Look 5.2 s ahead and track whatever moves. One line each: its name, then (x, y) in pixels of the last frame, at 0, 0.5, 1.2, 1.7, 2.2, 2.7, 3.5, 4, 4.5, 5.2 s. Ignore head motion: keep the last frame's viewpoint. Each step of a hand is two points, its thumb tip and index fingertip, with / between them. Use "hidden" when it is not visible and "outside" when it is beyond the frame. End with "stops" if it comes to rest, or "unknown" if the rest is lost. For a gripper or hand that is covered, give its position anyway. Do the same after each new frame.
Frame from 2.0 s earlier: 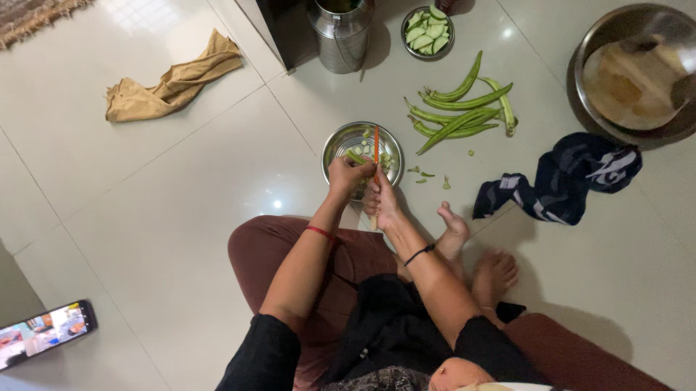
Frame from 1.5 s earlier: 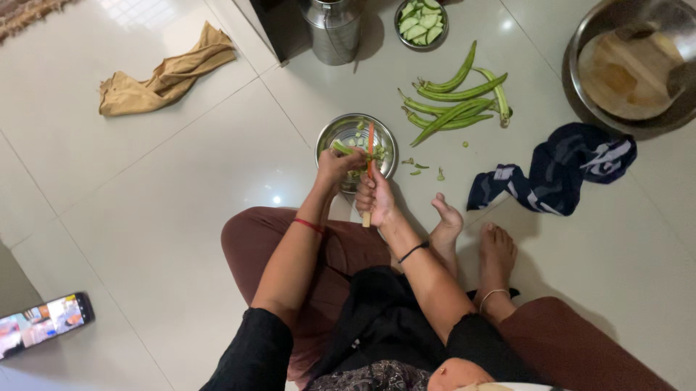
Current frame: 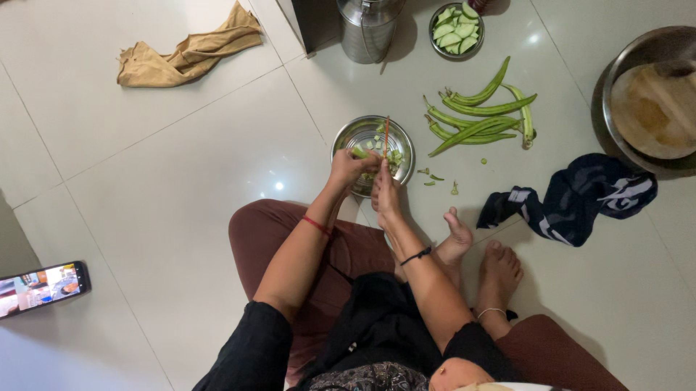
short green okra piece: (363, 153) (365, 147) (379, 157) (383, 162) (381, 161) (378, 159) (382, 158) (385, 158) stops
right hand: (387, 162)/(383, 187) (391, 164)/(384, 187) (390, 164)/(387, 171) (388, 166)/(387, 168) (387, 167)/(380, 171) (390, 167)/(382, 189) (389, 163)/(378, 184) (387, 168)/(376, 175) (390, 162)/(382, 173) (398, 162)/(392, 183)

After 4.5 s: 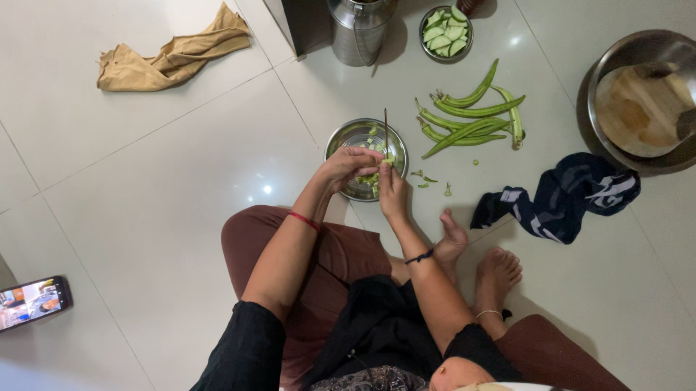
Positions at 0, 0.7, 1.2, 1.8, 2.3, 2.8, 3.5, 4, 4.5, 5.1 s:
orange-bladed knife: (386, 141) (394, 144) (386, 139) (389, 147) (385, 140) (392, 145) (380, 136) (374, 140) (375, 146) (446, 98)
left hand: (374, 158)/(380, 157) (376, 158)/(381, 155) (377, 155)/(382, 153) (373, 155)/(378, 155) (375, 157)/(381, 155) (375, 153)/(380, 151) (372, 153)/(377, 152) (370, 155)/(373, 153) (362, 156)/(366, 146) (354, 142)/(354, 134)
right hand: (386, 165)/(378, 175) (393, 164)/(387, 184) (386, 161)/(380, 167) (387, 164)/(377, 182) (385, 161)/(377, 164) (390, 160)/(382, 180) (383, 159)/(377, 160) (382, 157)/(373, 176) (383, 158)/(376, 182) (431, 124)/(437, 124)

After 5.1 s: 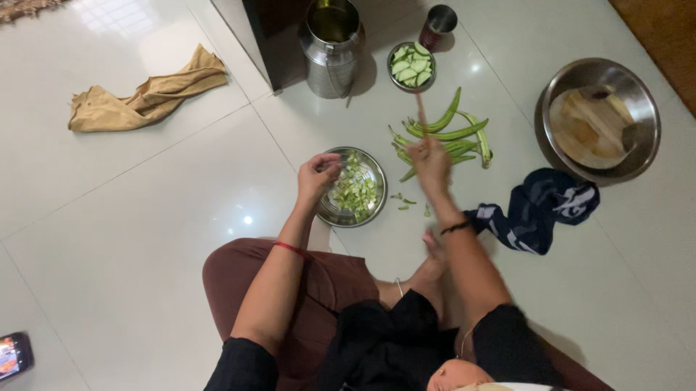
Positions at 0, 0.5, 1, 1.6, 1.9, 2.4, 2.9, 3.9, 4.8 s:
orange-bladed knife: (423, 122) (435, 116) (404, 175) (403, 165) (405, 167) (408, 172) (417, 181) (410, 190) (428, 187)
long green okra pod: (450, 135) (445, 134) (373, 191) (358, 204) (362, 204) (368, 206) (371, 204) (374, 180) (376, 180)
left hand: (338, 166)/(338, 158) (343, 161)/(344, 159) (374, 173)/(384, 163) (389, 190)/(397, 175) (396, 194)/(403, 182) (400, 196)/(407, 184) (388, 174)/(389, 159) (348, 150)/(342, 140) (365, 166)/(357, 147)
right hand: (411, 146)/(416, 146) (449, 138)/(445, 131) (389, 189)/(389, 186) (400, 189)/(406, 190) (403, 191)/(407, 193) (409, 192)/(404, 195) (419, 193)/(409, 208) (408, 206)/(405, 211) (428, 202)/(412, 218)

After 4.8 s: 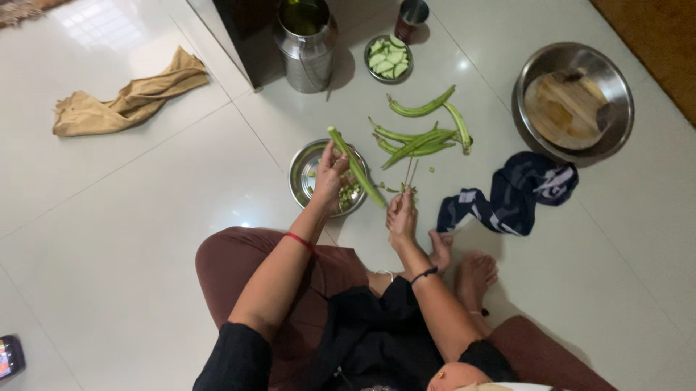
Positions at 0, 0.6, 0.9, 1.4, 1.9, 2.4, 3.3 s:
orange-bladed knife: (410, 176) (390, 135) (388, 138) (388, 139) (378, 147) (377, 150) (383, 140)
long green okra pod: (357, 168) (364, 193) (365, 192) (366, 191) (366, 190) (367, 190) (383, 165)
left hand: (346, 158)/(338, 139) (372, 177)/(380, 163) (372, 178)/(381, 163) (373, 178)/(381, 164) (373, 177)/(382, 165) (373, 175)/(380, 163) (368, 183)/(369, 158)
right hand: (411, 191)/(396, 208) (379, 175)/(397, 158) (380, 177)/(395, 151) (381, 177)/(396, 156) (380, 170)/(389, 152) (381, 172)/(382, 164) (373, 179)/(392, 164)

